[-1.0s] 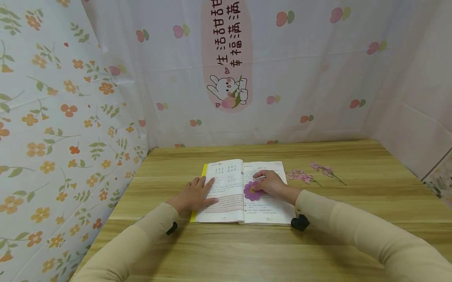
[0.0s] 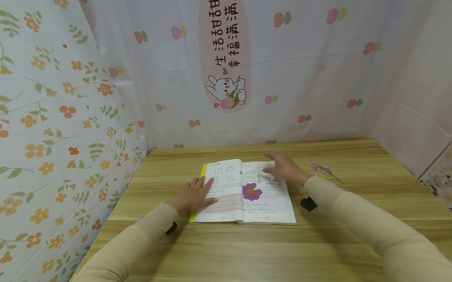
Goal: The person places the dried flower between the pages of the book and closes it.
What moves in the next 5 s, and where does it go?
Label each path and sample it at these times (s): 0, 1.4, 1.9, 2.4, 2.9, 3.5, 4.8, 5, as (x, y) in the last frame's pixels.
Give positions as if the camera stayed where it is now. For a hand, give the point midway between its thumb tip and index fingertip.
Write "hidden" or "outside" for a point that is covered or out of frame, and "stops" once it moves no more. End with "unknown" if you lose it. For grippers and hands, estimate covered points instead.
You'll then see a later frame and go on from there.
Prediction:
right hand: (266, 163) (271, 166) (274, 157) (282, 151) (263, 166) (237, 189) (227, 208) (226, 209)

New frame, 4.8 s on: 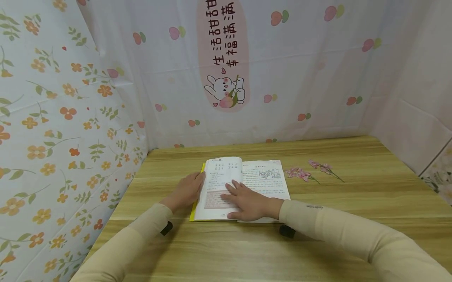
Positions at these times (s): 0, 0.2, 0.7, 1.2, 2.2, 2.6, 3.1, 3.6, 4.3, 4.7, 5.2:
left hand: (206, 179) (211, 181) (218, 187) unknown
right hand: (226, 207) (226, 208) (225, 209) (225, 209) (265, 178) (302, 157) (328, 157) (331, 164) stops

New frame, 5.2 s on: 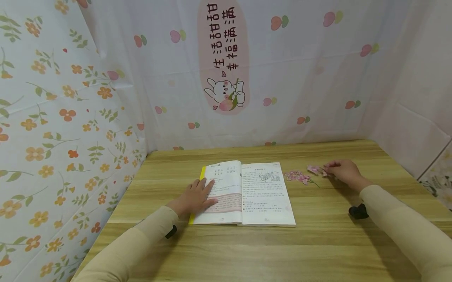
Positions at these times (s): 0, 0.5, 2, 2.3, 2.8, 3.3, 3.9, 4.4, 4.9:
slim pink dried flower sprig: (319, 171) (310, 165) (257, 179) (254, 179) (250, 182) stops
right hand: (328, 169) (318, 163) (264, 178) (260, 180) (256, 183) (257, 184) (270, 172) (272, 166) (272, 167)

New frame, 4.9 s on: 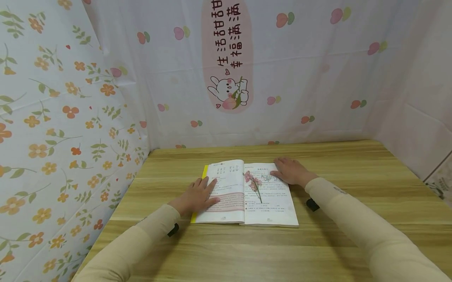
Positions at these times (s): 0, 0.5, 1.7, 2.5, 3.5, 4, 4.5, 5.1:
left hand: (220, 191) (220, 190) (220, 190) (220, 190) (216, 193) (215, 192) (212, 186) (210, 181)
right hand: (276, 166) (275, 167) (279, 154) (275, 153) (237, 192) (233, 202) (232, 204) (231, 207)

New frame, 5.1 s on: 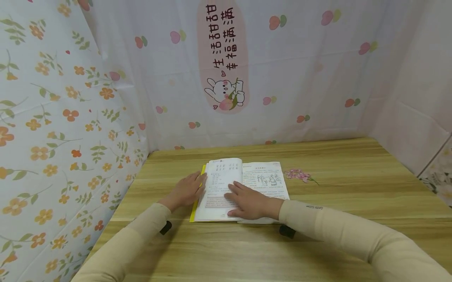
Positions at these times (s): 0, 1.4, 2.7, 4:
right hand: (229, 206) (227, 206) (289, 166) (304, 174)

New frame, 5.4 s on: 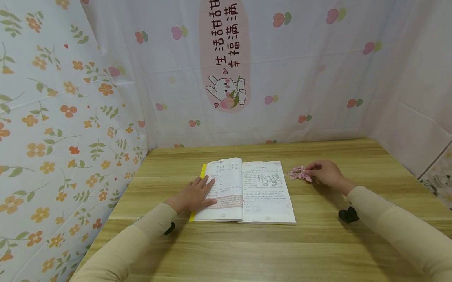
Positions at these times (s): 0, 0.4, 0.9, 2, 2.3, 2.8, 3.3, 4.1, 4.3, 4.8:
bushy pink dried flower sprig: (302, 174) (300, 170) (289, 164) (255, 174) (253, 178) stops
right hand: (309, 171) (309, 169) (295, 167) (259, 179) (257, 182) (256, 182) (261, 176) (276, 182) (279, 187) (284, 194)

